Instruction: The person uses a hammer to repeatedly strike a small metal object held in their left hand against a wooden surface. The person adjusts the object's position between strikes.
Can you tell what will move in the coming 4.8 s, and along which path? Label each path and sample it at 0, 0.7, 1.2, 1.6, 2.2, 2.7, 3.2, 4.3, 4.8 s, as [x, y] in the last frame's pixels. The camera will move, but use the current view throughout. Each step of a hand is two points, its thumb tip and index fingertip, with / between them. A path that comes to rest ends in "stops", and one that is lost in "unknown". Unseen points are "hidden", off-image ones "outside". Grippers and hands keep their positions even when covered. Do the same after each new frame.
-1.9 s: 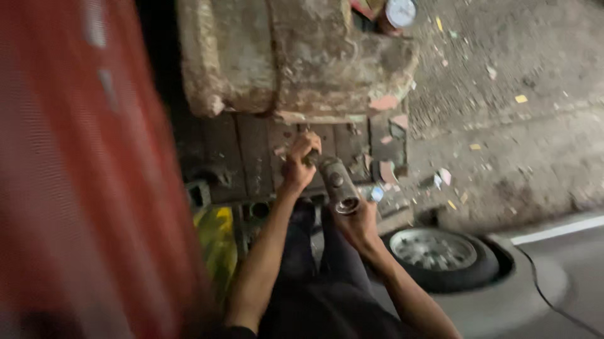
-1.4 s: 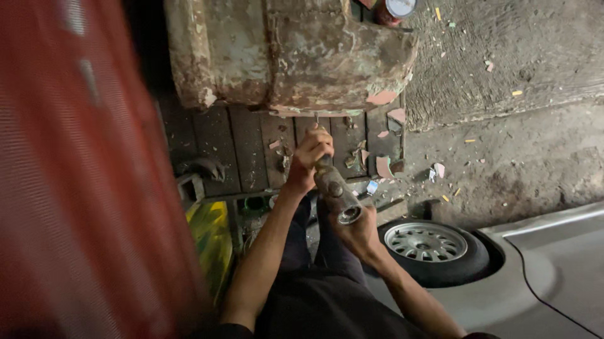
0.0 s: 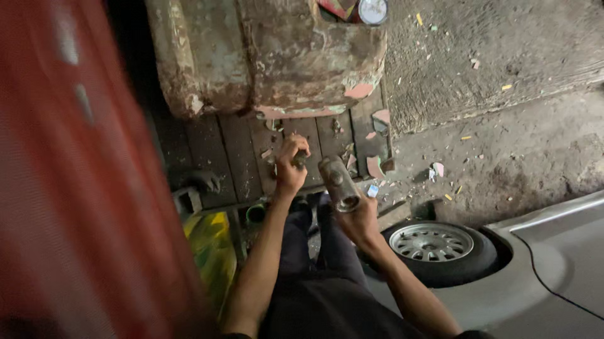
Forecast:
hammer with cylindrical steel head and black grip: [340, 186] [341, 192] [328, 196] [340, 228] [337, 189] [356, 187] [345, 186] [375, 154] [362, 151]
screwdriver with black and yellow handle: [299, 156] [303, 146] [302, 143] [304, 139] [304, 155] [313, 149] [296, 142] [288, 156] [264, 178]
left hand: [303, 152]/[305, 151] [306, 144]/[308, 142] [309, 143]/[308, 140] [306, 138]/[307, 135] [311, 155]/[309, 152] [318, 145]/[320, 149] [310, 133]/[307, 136] [308, 156]/[286, 148] [272, 172]/[259, 160]
right hand: [336, 196]/[340, 196] [335, 202]/[337, 204] [318, 202]/[322, 186] [324, 216]/[324, 204] [335, 209]/[339, 203] [348, 207]/[352, 207] [335, 200]/[338, 187] [368, 171]/[371, 164] [358, 171]/[363, 160]

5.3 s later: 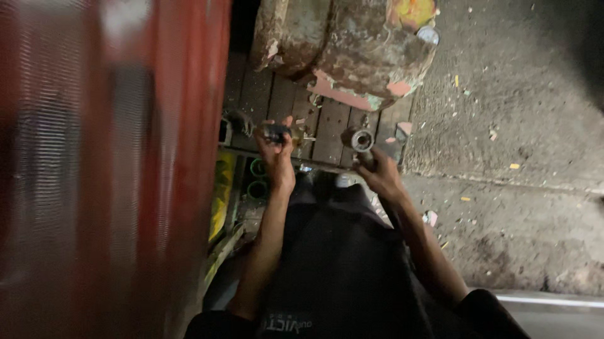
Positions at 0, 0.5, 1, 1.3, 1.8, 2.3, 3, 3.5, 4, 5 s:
hammer with cylindrical steel head and black grip: [362, 148] [358, 130] [338, 114] [334, 110] [330, 106] [328, 109] [305, 121] [312, 121] [319, 127] [323, 132]
screwdriver with black and yellow handle: [281, 135] [289, 127] [272, 87] [276, 87] [280, 82] [280, 83] [280, 85] [283, 86] [292, 87] [288, 91]
left hand: [289, 134]/[275, 123] [301, 129]/[287, 119] [281, 93]/[277, 80] [279, 93]/[283, 80] [280, 92]/[288, 81] [293, 97]/[293, 84] [293, 96]/[294, 86] [289, 102]/[292, 90] [298, 103]/[304, 89] [293, 107]/[299, 97]
right hand: [354, 165]/[361, 150] [352, 148]/[356, 137] [329, 131]/[335, 126] [326, 127]/[331, 121] [322, 124]/[326, 116] [321, 124]/[327, 122] [317, 144]/[315, 129] [317, 140]/[317, 123] [324, 144]/[323, 124] [327, 145]/[325, 134]

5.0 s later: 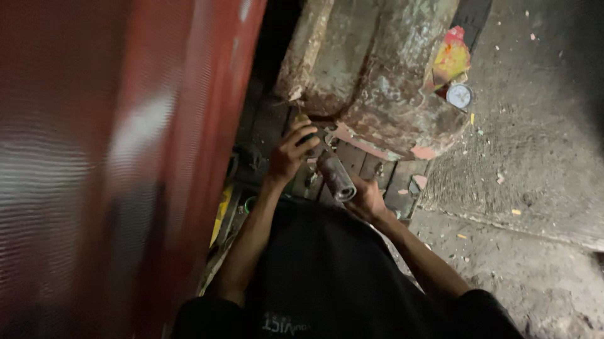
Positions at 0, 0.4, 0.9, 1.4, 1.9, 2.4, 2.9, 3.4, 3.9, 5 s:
hammer with cylindrical steel head and black grip: [336, 177] [337, 183] [339, 203] [341, 198] [338, 176] [339, 183] [327, 157] [335, 174] [335, 183] [333, 174]
left hand: [308, 146]/[317, 139] [317, 151]/[324, 143] [317, 158]/[325, 143] [318, 158]/[327, 143] [305, 144]/[317, 136] [310, 143]/[321, 137] [293, 139]/[311, 127] [306, 146]/[319, 140] [316, 144]/[321, 138] [310, 143]/[321, 139]
right hand: [339, 191]/[338, 179] [341, 197]/[338, 180] [336, 197]/[334, 193] [343, 209]/[344, 199] [342, 187]/[342, 170] [338, 193]/[343, 184] [335, 180]/[344, 183] [335, 186]/[341, 178] [336, 197]/[336, 185] [339, 192]/[337, 174]

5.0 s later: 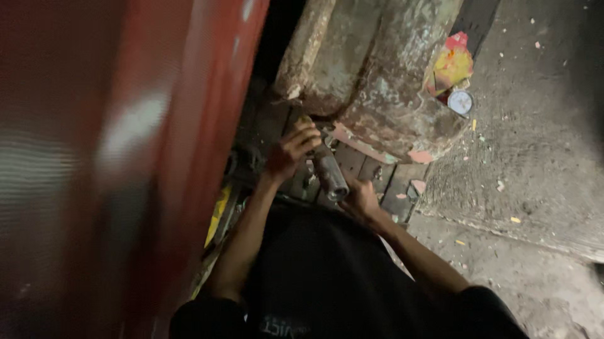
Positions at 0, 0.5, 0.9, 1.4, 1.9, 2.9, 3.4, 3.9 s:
hammer with cylindrical steel head and black grip: [330, 175] [332, 182] [333, 205] [332, 175] [329, 179] [329, 183] [332, 199] [342, 170]
left hand: [309, 143]/[319, 139] [312, 145]/[319, 137] [314, 139]/[319, 135] [294, 141]/[309, 137] [307, 145]/[317, 140] [304, 142]/[314, 137] [307, 138]/[317, 133] [287, 143]/[309, 133]
right hand: [335, 193]/[334, 175] [336, 191]/[336, 177] [331, 201]/[329, 190] [337, 195]/[336, 179] [333, 191]/[335, 179] [332, 196]/[335, 186] [330, 196]/[328, 187] [341, 184]/[343, 174]

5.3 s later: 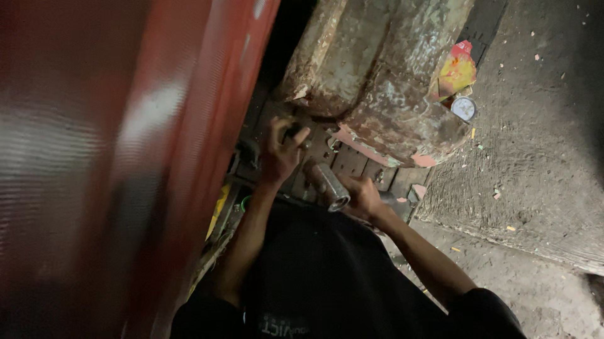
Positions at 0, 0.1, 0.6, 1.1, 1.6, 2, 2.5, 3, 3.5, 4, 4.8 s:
hammer with cylindrical steel head and black grip: [327, 186] [329, 183] [341, 176] [328, 172] [320, 188] [318, 189] [322, 183] [321, 193] [320, 185] [317, 200] [318, 189]
left hand: [295, 137]/[306, 127] [297, 138]/[301, 122] [291, 145]/[292, 124] [298, 138]/[279, 109] [298, 125]/[305, 129] [300, 124]/[306, 128] [299, 123]/[306, 127] [301, 124]/[307, 127] [301, 119]/[307, 125] stops
right hand: [331, 197]/[333, 189] [333, 197]/[336, 189] [343, 188]/[349, 187] [336, 192]/[333, 171] [329, 196]/[323, 182] [331, 198]/[318, 183] [329, 193]/[324, 182] [330, 201]/[324, 186] [329, 200]/[319, 183] [324, 209]/[318, 192] [324, 203]/[317, 184]

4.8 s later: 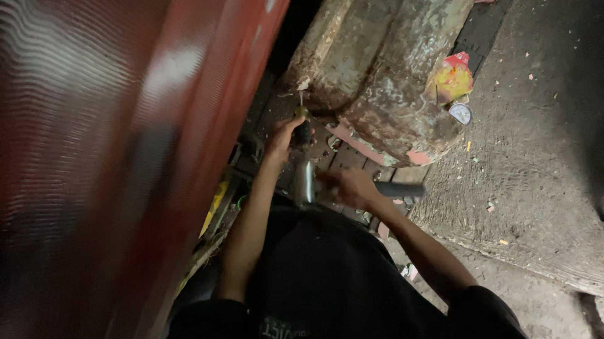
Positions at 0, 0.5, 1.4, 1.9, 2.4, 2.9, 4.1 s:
hammer with cylindrical steel head and black grip: [315, 184] [324, 183] [326, 181] [321, 190] [320, 187] [325, 178] [322, 195]
right hand: [320, 197]/[314, 179] [333, 198]/[327, 179] [337, 192]/[329, 172] [331, 197]/[321, 180] [328, 200]/[321, 182] [334, 191]/[329, 172] [331, 198]/[319, 183]

